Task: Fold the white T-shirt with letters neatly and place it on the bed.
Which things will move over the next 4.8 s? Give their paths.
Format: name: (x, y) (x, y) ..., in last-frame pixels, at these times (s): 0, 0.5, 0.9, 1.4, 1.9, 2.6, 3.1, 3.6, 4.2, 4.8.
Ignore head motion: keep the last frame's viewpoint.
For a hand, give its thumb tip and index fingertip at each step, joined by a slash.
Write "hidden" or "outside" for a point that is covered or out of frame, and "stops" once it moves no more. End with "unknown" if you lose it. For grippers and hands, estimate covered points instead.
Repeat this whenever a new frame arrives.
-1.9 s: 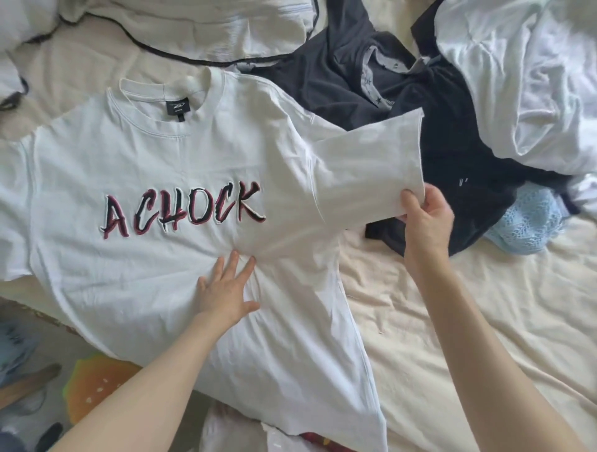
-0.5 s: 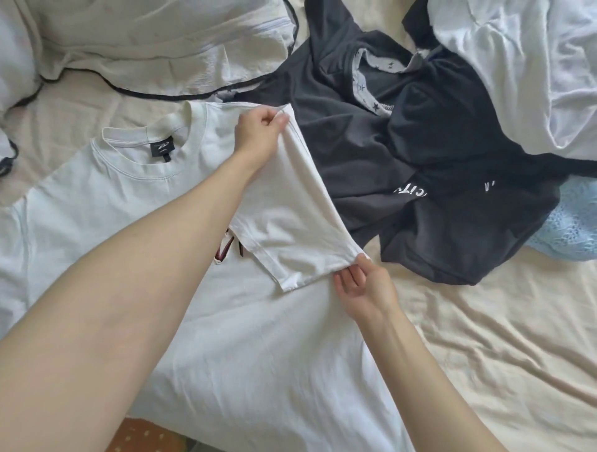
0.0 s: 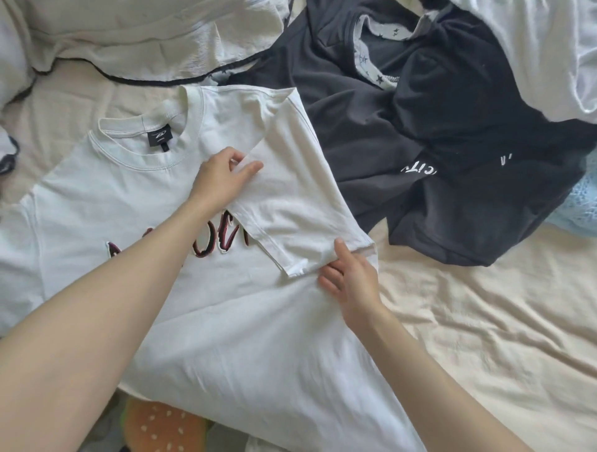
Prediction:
white T-shirt with letters: (224, 284) (217, 292) (191, 281) (205, 295) (186, 322) (138, 322) (133, 323) (180, 320) (150, 305) (136, 303)
left hand: (260, 161)/(246, 162) (224, 185)/(220, 174) (261, 239)/(253, 205) (278, 295)/(271, 257) (164, 377)/(147, 341) outside outside (110, 307)/(119, 274) (66, 311)/(66, 310) (69, 311)/(72, 310)
right hand: (332, 240)/(325, 248) (298, 284)/(303, 274) (305, 264)/(317, 268) (305, 292)/(300, 259) (196, 348)/(191, 304) (71, 321)/(61, 288) (87, 317)/(72, 286) (168, 288)/(186, 264) (22, 208)/(38, 187) (27, 198)/(60, 201)

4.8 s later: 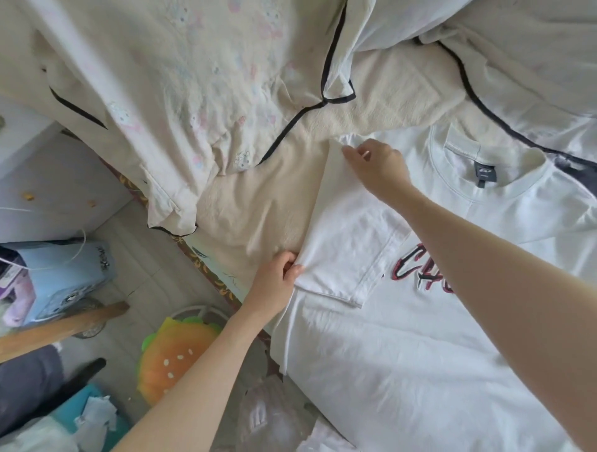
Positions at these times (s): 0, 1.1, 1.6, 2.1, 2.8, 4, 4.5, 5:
white T-shirt with letters: (429, 317) (446, 346) (430, 363) (429, 379) (451, 415) outside (456, 449) outside
left hand: (300, 261)/(302, 263) (277, 294)/(273, 310) (279, 361)/(281, 364) (263, 407)/(258, 418) outside outside outside outside
right hand: (347, 145)/(355, 161) (372, 306)/(371, 301) (369, 401)/(379, 366) outside/(420, 449) outside outside outside outside

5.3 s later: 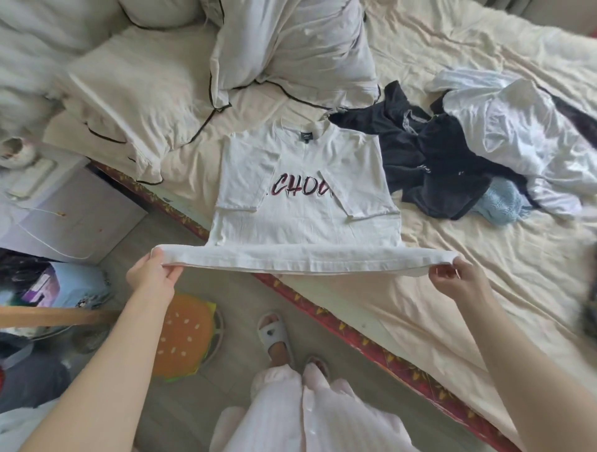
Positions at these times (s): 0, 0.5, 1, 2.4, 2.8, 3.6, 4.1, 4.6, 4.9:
white T-shirt with letters: (306, 214) (298, 187) (300, 162) (304, 172) stops
left hand: (165, 250)/(162, 248) (188, 163)/(188, 161) (202, 128)/(201, 126) (294, 157)/(295, 146) (290, 157)/(289, 144) (326, 221)/(328, 202) (331, 222)/(328, 206) (278, 223)/(273, 207) (236, 222)/(232, 209)
right hand: (446, 259)/(451, 258) (426, 179)/(432, 172) (411, 135)/(414, 131) (324, 153)/(324, 141) (357, 156)/(359, 143) (402, 214)/(399, 218) (380, 204)/(382, 192) (386, 215)/(390, 204) (317, 215)/(319, 199)

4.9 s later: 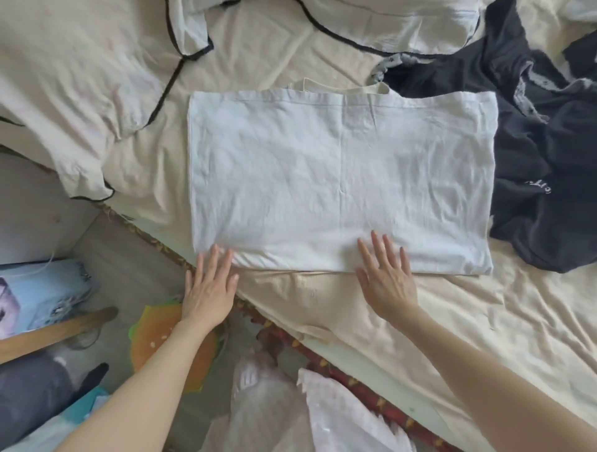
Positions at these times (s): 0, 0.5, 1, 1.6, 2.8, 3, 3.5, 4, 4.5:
white T-shirt with letters: (341, 184) (334, 183) (326, 185) (380, 192) (419, 185) (415, 185) (419, 191) (381, 292) (389, 305)
left hand: (234, 272)/(226, 246) (205, 255)/(202, 255) (197, 260)/(200, 257) (308, 192)/(305, 199) (347, 284)/(365, 281) (359, 266)/(359, 264) (341, 247)/(342, 260) (293, 342)/(296, 350) (297, 329)/(293, 330)
right hand: (359, 265)/(363, 235) (264, 285)/(262, 253) (266, 278)/(266, 253) (361, 239)/(348, 243) (486, 247)/(483, 248) (482, 250)/(482, 253) (480, 258)/(487, 264) (446, 375)/(441, 370) (470, 369)/(472, 369)

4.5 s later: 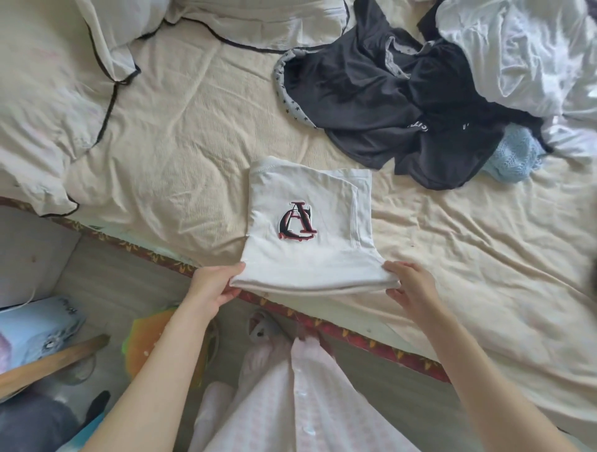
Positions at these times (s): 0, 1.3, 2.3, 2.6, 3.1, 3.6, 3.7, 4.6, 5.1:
white T-shirt with letters: (312, 231) (315, 188) (313, 194) (313, 195) (312, 194) (316, 195) (319, 203) outside outside
left hand: (245, 267)/(242, 268) (250, 165)/(248, 179) (297, 202)/(290, 175) (289, 197)/(284, 172) (261, 194)/(238, 172) (262, 193)/(249, 179) (262, 200)/(249, 185) (539, 411)/(540, 379) outside
right hand: (383, 265)/(386, 265) (371, 167)/(369, 178) (325, 198)/(332, 175) (336, 199)/(338, 176) (353, 192)/(373, 177) (363, 195)/(370, 185) (369, 200)/(375, 189) outside outside

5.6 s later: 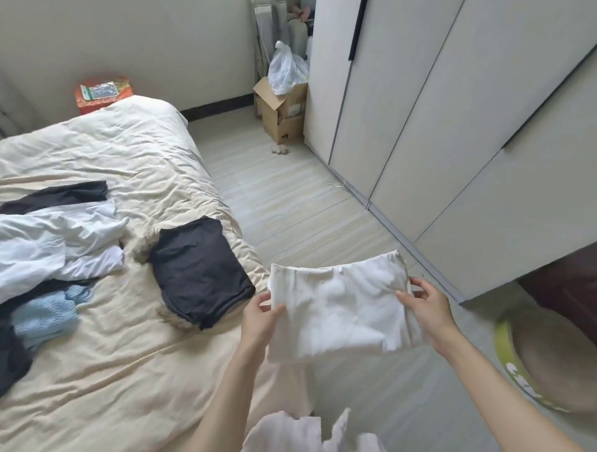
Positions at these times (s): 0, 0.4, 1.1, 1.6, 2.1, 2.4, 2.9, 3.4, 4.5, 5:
white T-shirt with letters: (341, 309) (339, 225) (270, 164) (185, 151) (159, 182) (156, 181) (160, 186) (154, 159) hidden hidden
left hand: (281, 307)/(276, 295) (297, 242)/(286, 237) (249, 200)/(253, 208) (172, 185)/(172, 191) (162, 216)/(166, 223) (165, 212)/(149, 226) (188, 199)/(154, 211) (187, 181)/(173, 196) (375, 378)/(384, 426) outside
right hand: (395, 293)/(402, 281) (372, 210)/(374, 202) (274, 143)/(269, 137) (184, 134)/(178, 132) (152, 170)/(146, 171) (153, 169)/(138, 167) (175, 181)/(145, 188) (175, 166)/(145, 170) (313, 362)/(278, 395) outside

